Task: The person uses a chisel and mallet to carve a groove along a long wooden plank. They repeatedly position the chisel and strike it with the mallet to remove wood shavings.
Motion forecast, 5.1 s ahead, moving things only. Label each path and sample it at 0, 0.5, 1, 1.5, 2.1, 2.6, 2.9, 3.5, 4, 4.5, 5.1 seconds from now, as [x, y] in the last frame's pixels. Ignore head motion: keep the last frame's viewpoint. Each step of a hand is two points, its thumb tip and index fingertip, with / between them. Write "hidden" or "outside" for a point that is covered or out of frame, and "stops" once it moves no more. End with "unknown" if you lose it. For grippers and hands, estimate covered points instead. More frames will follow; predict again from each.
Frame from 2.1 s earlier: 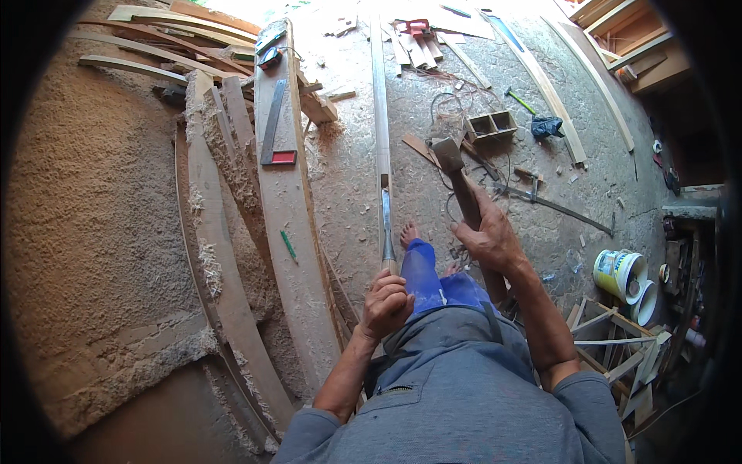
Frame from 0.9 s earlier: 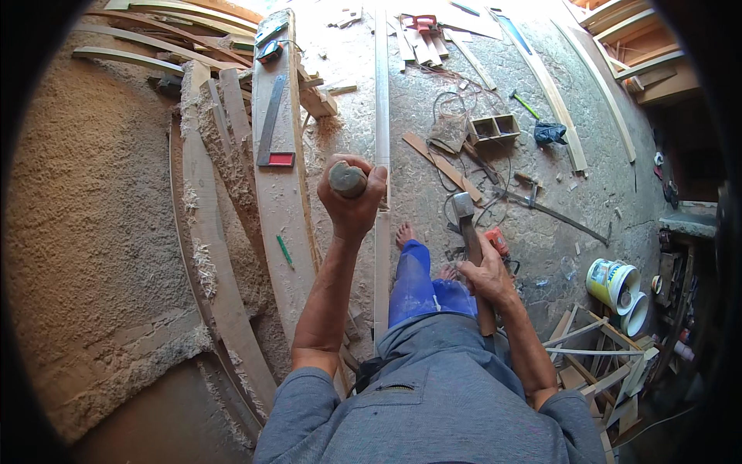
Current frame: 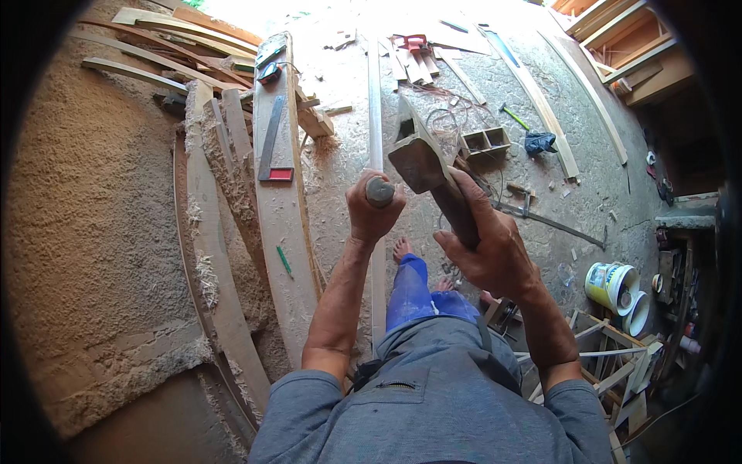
wooden-handled chisel: [378, 193] [374, 190] [362, 192] [368, 226] [374, 271] [351, 149] [341, 156] [358, 143] [360, 144] [353, 140] [404, 130]
wooden-handled hatchet (mallet): [446, 197] [423, 198] [414, 215] [459, 236] [468, 248] [480, 249] [484, 251] [474, 244] [478, 244] [478, 249] [480, 235]
left hand: [395, 189]/[383, 184] [394, 188]/[384, 181] [387, 187]/[376, 189] [391, 202]/[379, 211] [402, 249]/[385, 256] [410, 149]/[389, 152] [377, 141]/[362, 151] [391, 135]/[375, 142] [390, 136]/[375, 143] [384, 133]/[372, 138] [423, 128]/[409, 131]
right hand: [443, 236]/[454, 168] [430, 234]/[436, 160] [431, 247]/[426, 202] [452, 263]/[458, 229] [461, 270]/[467, 240] [474, 269]/[478, 242] [477, 269]/[483, 246] [468, 262]/[473, 242] [472, 262]/[476, 242] [471, 264]/[475, 247] [474, 251]/[474, 237]

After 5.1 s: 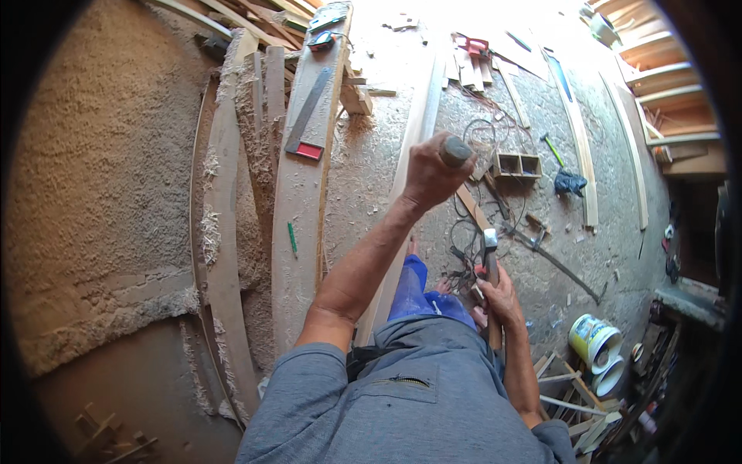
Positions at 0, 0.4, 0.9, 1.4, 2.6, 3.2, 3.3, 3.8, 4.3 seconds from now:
wooden-handled chisel: [453, 153] [457, 189] [396, 141] [414, 153] [411, 147] [408, 219] [408, 218] [418, 145] [420, 141]
wooden-handled hatchet (mallet): [492, 268] [505, 287] [479, 260] [484, 270] [479, 209] [442, 181] [445, 187] [483, 122] [627, 251]
left hand: [473, 157]/[458, 156] [505, 175]/[487, 167] [427, 142]/[412, 147] [443, 156]/[427, 158] [437, 153]/[424, 152] [441, 156]/[434, 150] [443, 155]/[438, 148] [443, 150]/[432, 146] [444, 147]/[431, 148]
right hand: [481, 283]/[485, 268] [493, 297]/[498, 286] [468, 277]/[475, 261] [471, 285]/[480, 270] [468, 245]/[491, 188] [468, 222]/[464, 168] [462, 225]/[463, 171] [499, 194]/[499, 150] unknown

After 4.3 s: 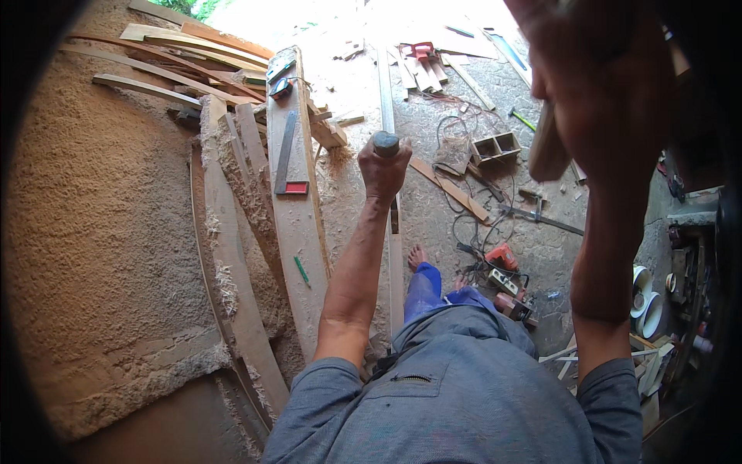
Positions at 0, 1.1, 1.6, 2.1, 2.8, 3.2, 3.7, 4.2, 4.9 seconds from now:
wooden-handled chisel: [385, 145] [398, 176] [395, 189] [391, 163] [393, 167] [393, 141] [402, 194] [399, 184] [395, 154]
wooden-handled hatchet (mallet): [553, 133] [445, 176] [429, 179] [541, 68] [457, 87] [464, 110] [448, 190] [432, 168] [492, 244]
left hand: [408, 143]/[397, 147] [419, 165]/[409, 157] [417, 180]/[407, 166] [416, 159]/[403, 161] [414, 165]/[402, 162] [409, 152]/[396, 150] [424, 179]/[405, 173] [418, 162]/[404, 160] [404, 139]/[399, 138]
right hand: [504, 10]/outside [467, 205]/[455, 154] [457, 210]/[439, 171] [475, 91]/[486, 46] [465, 163]/[465, 122] [477, 163]/[475, 92] [472, 216]/[458, 171] [463, 181]/[452, 142] [491, 265]/[497, 240]

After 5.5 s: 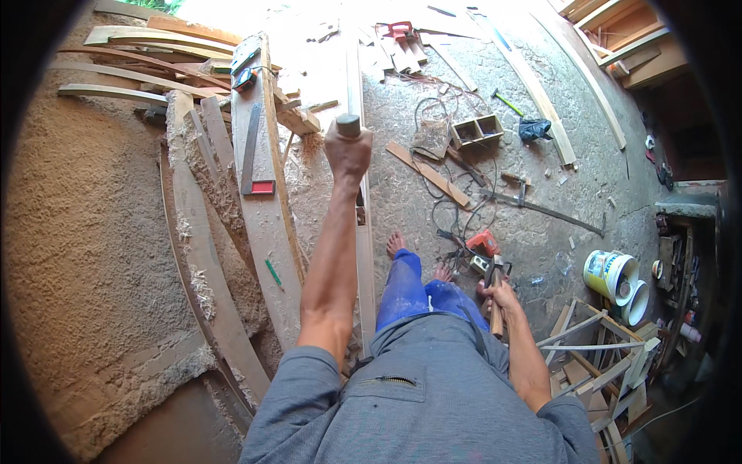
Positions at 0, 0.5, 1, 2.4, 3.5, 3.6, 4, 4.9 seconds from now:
wooden-handled hatchet (mallet): [495, 285] [492, 295] [484, 280] [479, 289] [477, 229] [475, 223] [450, 184] [380, 130]
left hand: [367, 133]/[363, 133] [375, 122]/[372, 124] [372, 129]/[356, 137] [369, 128]/[357, 133] [371, 129]/[361, 133] [371, 128]/[361, 132] [368, 123]/[356, 124] [369, 122]/[356, 115]
right hand: [484, 290]/[489, 286] [481, 300]/[486, 291] [474, 293]/[480, 287] [467, 297]/[472, 288] [466, 257]/[470, 235] [464, 253]/[469, 228] [441, 220]/[446, 169] [409, 162]/[391, 107]

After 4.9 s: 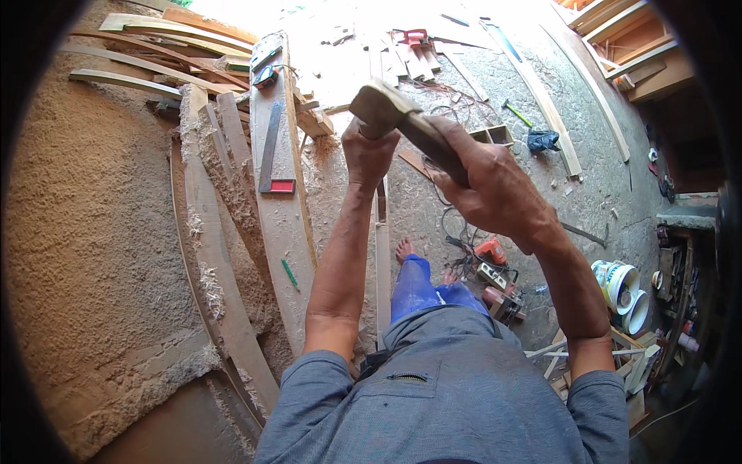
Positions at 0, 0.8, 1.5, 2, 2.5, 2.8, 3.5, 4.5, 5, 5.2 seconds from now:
wooden-handled chisel: [372, 130] [380, 179] [378, 157] [367, 132] [375, 126] [372, 152] [347, 133] [351, 135] [374, 132] [351, 129]
wooden-handled hatchet (mallet): [422, 136] [407, 137] [415, 150] [395, 96] [537, 59] [443, 176] [503, 272] [472, 255] [474, 255] [477, 248]
left hand: [397, 128]/[383, 120] [391, 122]/[383, 114] [403, 143]/[390, 131] [394, 135]/[381, 132] [392, 127]/[381, 126] [390, 143]/[373, 143] [380, 128]/[365, 133] [379, 129]/[369, 136] [396, 130]/[383, 134] [382, 125]/[371, 130]
right hand: [447, 167]/[434, 114] [431, 175]/[419, 131] [447, 179]/[427, 134] [448, 116]/[440, 75] outside [457, 207]/[449, 161] [495, 288]/[499, 266] [469, 276]/[474, 251] [471, 274]/[477, 249] [473, 269]/[480, 245]

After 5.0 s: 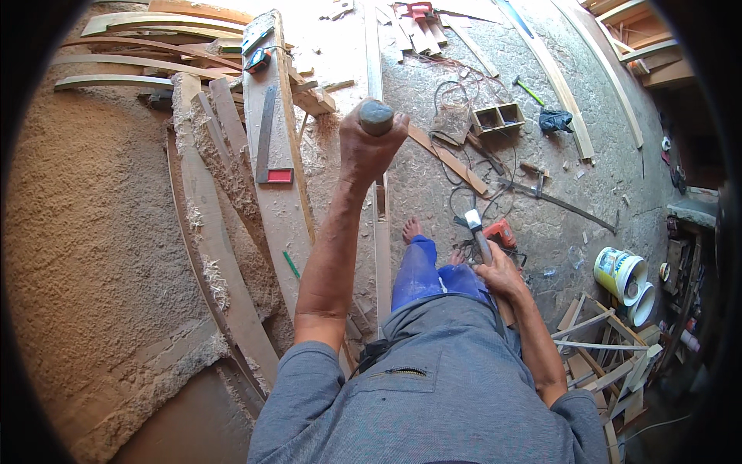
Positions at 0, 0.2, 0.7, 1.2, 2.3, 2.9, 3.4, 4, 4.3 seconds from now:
wooden-handled chisel: [374, 118] [349, 116] [371, 119] [369, 119] [367, 105] [366, 108] [357, 111] [357, 116] [350, 114]
wooden-handled hatchet (mallet): [482, 246] [486, 240] [477, 181] [467, 72] [487, 18] [459, 186] [514, 268] [496, 250] [497, 250]
left hand: [399, 117]/[385, 121] [384, 110]/[372, 115] [395, 119]/[380, 122] [393, 119]/[380, 120] [397, 105]/[385, 111] [382, 82]/[372, 85] [399, 115]/[381, 119] [390, 113]/[374, 119] [378, 107]/[365, 114]
right hand: [479, 267]/[486, 240] [481, 262]/[489, 235] [459, 216]/[469, 174] [441, 129]/[439, 44] [474, 100]/[466, 9] [457, 218]/[465, 173] [504, 287]/[511, 263] [487, 272]/[495, 244] [488, 272]/[496, 242]

